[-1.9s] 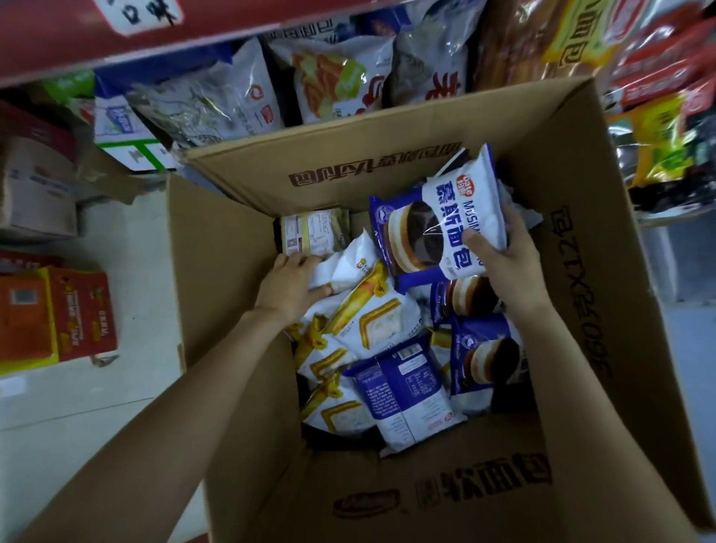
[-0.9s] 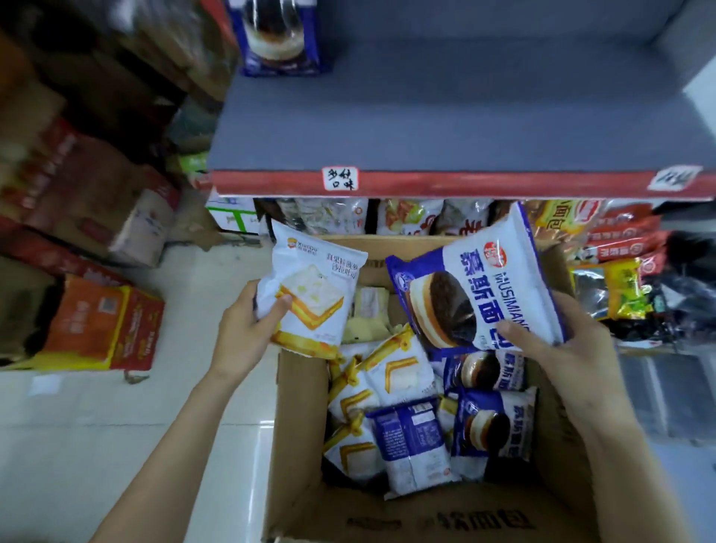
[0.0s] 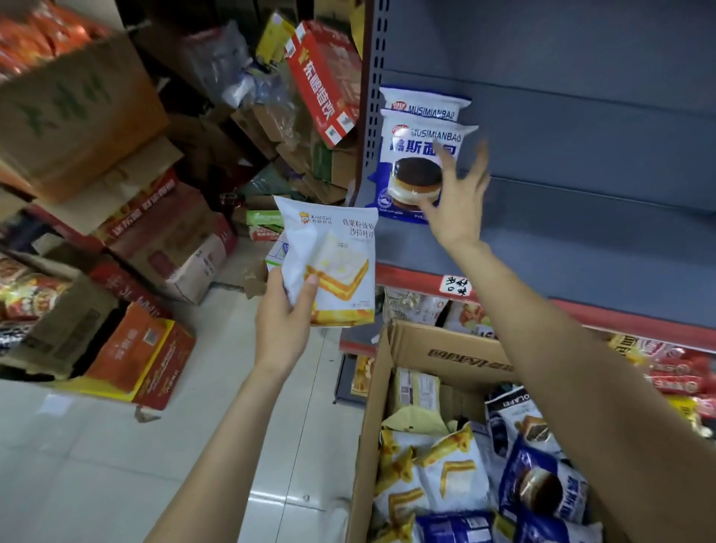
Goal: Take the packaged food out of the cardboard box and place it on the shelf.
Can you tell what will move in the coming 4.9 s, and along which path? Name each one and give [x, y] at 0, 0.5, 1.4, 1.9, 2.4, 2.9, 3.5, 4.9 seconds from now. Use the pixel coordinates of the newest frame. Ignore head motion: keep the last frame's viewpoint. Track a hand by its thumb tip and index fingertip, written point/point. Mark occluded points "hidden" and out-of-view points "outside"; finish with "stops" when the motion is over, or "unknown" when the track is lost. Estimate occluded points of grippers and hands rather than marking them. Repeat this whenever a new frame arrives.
blue mousse bread packet: [418, 168] [432, 150] [422, 166] [415, 193] stops
blue mousse bread packet: [543, 487] [543, 487] [543, 487] [543, 487] [543, 487] [547, 481] [505, 441] [410, 184]
blue mousse bread packet: [554, 531] [554, 531] [554, 531] [554, 531] [554, 531] outside [548, 505] [583, 255]
white and yellow toast packet: [328, 263] [408, 238] [509, 159] stops
left hand: [313, 276]/[308, 273] [379, 245]/[381, 230] [412, 214]/[428, 175] [549, 306]/[544, 302] [499, 439]/[494, 412] [547, 490]/[545, 446] [501, 457]/[487, 419] [392, 208]/[371, 172]
right hand: [421, 199]/[436, 151] [439, 265]/[472, 221] [510, 186]/[525, 148] [599, 321]/[582, 310] [557, 511]/[568, 482] [552, 533]/outside [530, 503]/[579, 511] [590, 264]/[641, 240]

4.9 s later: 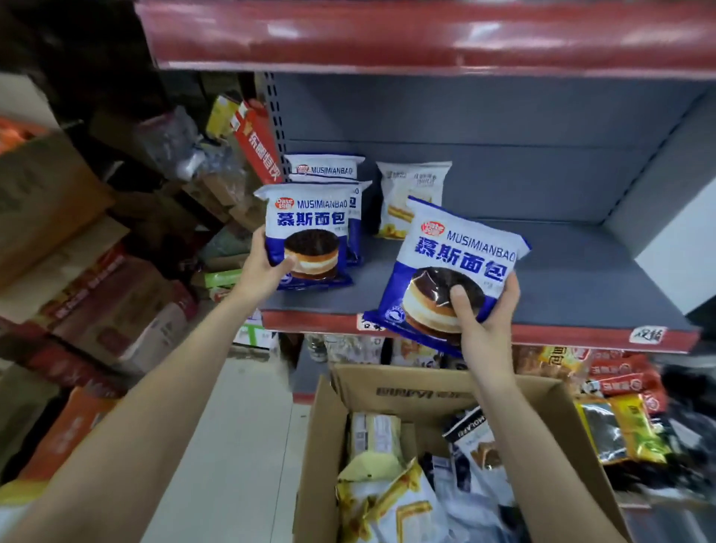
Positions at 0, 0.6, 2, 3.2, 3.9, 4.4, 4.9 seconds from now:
blue mousse bread packet: [309, 235] [286, 231] hidden [281, 206] stops
blue mousse bread packet: [447, 280] [338, 258] hidden [358, 224] stops
blue mousse bread packet: hidden hidden outside [317, 257] [330, 268] stops
white and yellow toast packet: [408, 509] [408, 509] [408, 509] [408, 509] [408, 509] [408, 509] [426, 520]
left hand: [296, 258]/[275, 228] [285, 259]/[265, 237] outside [314, 291]/[283, 271] [311, 367]/[315, 362] [412, 496]/[398, 461] [414, 515]/[404, 472]
right hand: [455, 286]/[498, 259] [354, 278]/[386, 243] outside [340, 275]/[355, 235] [415, 404]/[409, 385] [502, 474]/[510, 444] [500, 473]/[496, 427]

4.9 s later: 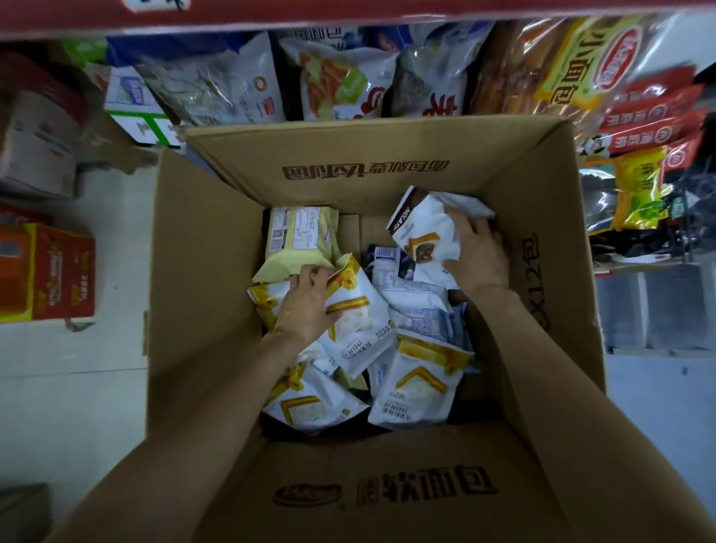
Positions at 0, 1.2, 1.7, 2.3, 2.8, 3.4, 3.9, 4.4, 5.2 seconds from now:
white and yellow toast packet: [354, 313] [363, 334] [269, 137] outside outside stops
white Molafei chocolate toast packet: [431, 237] [446, 263] [518, 236] [520, 104] [493, 97] hidden hidden hidden hidden
left hand: [341, 310]/[331, 269] [352, 336]/[357, 297] [227, 190]/[177, 113] outside outside unknown
right hand: [448, 260]/[451, 207] [456, 271]/[467, 270] [533, 249]/[543, 243] [542, 116]/[550, 98] [518, 86]/[527, 74] unknown

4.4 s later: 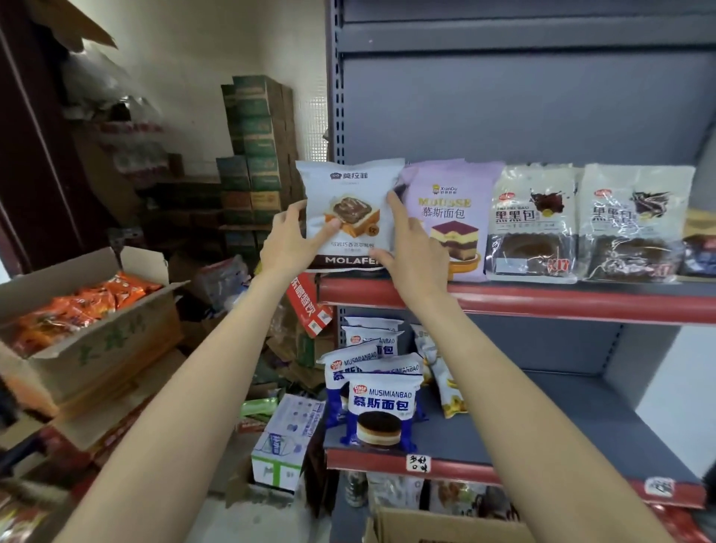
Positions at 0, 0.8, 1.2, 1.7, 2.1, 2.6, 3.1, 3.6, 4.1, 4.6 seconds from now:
white and yellow toast packet: outside outside outside outside outside outside outside outside [559, 514] [496, 386]
white and yellow toast packet: outside outside outside outside outside outside outside outside outside [469, 425]
white Molafei chocolate toast packet: [350, 215] [351, 240] stops
left hand: [338, 219]/[304, 201] [299, 239]/[286, 220] [383, 396]/[390, 395] outside outside outside outside outside outside/[429, 526] [469, 430]/[448, 412]
right hand: [371, 243]/[397, 187] [389, 262]/[396, 225] [480, 444]/[468, 436] outside outside outside outside outside [576, 521]/[574, 505] [507, 407]/[504, 382]

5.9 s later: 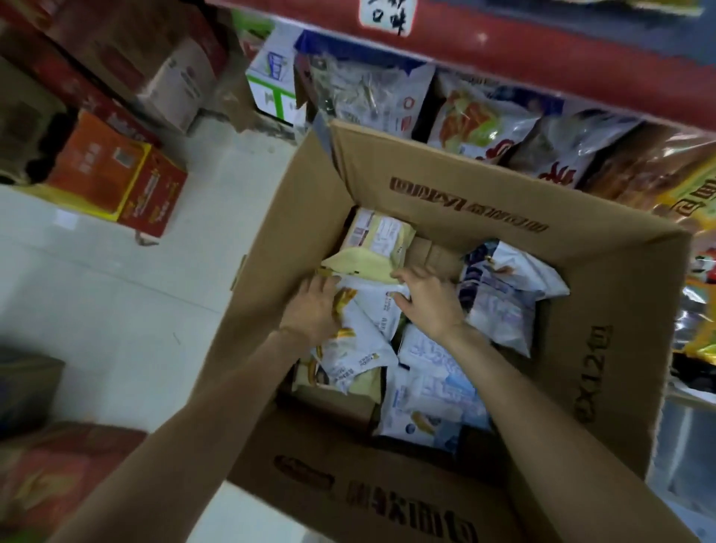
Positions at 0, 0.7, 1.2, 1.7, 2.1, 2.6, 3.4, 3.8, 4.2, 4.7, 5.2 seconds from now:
white and yellow toast packet: [352, 345] [348, 363] [391, 296] outside hidden outside outside outside stops
white and yellow toast packet: [371, 302] [369, 308] [486, 299] outside outside outside outside outside stops
pale yellow mousse cake packet: [371, 244] [371, 244] [371, 244] [371, 244] [371, 244] [371, 244] [371, 244] [371, 244] [371, 244] [379, 246] [398, 241]
pale yellow mousse cake packet: hidden hidden [369, 302] [369, 302] [369, 302] [369, 302] [369, 302] [369, 302] [369, 302] [369, 302] [389, 319]
left hand: [346, 318]/[337, 275] [345, 328]/[363, 318] [353, 281]/[345, 280] outside/[329, 6] outside outside outside outside [392, 260]/[392, 237] [368, 285]/[372, 233] [360, 244]/[370, 225]
right hand: [392, 288]/[393, 270] [399, 291]/[406, 304] [546, 285]/[535, 284] unknown

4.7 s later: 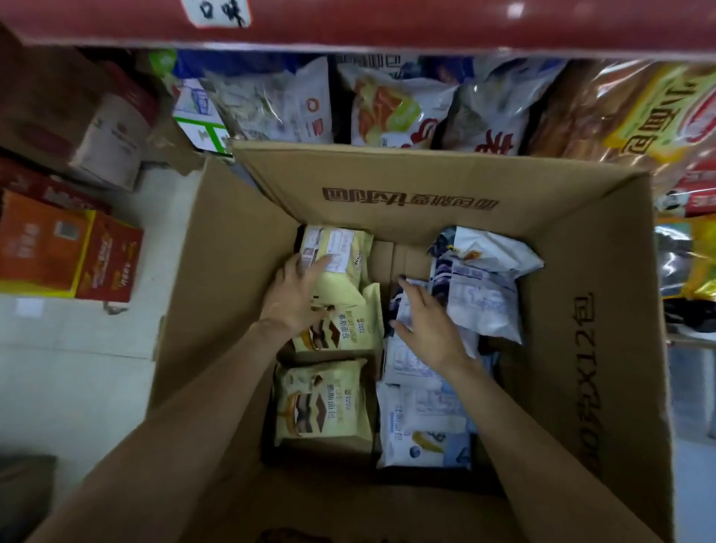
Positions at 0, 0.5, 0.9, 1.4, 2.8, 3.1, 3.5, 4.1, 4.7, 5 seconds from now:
pale yellow mousse cake packet: [333, 263] [343, 256] [345, 255] [638, 16] outside outside stops
pale yellow mousse cake packet: [341, 325] [358, 342] [537, 305] hidden outside outside outside hidden hidden hidden
pale yellow mousse cake packet: hidden [329, 291] [329, 291] [329, 291] [329, 291] [329, 291] [329, 291] [331, 277] [367, 269] [580, 285]
pale yellow mousse cake packet: [322, 403] [322, 403] [322, 403] [322, 403] [322, 403] [322, 403] [322, 403] [329, 405] [346, 388] [359, 344]
left hand: [332, 308]/[322, 251] [303, 269]/[309, 246] [278, 189]/[286, 202] unknown
right hand: [393, 316]/[402, 278] [361, 324]/[373, 331] [675, 315]/[643, 304] unknown

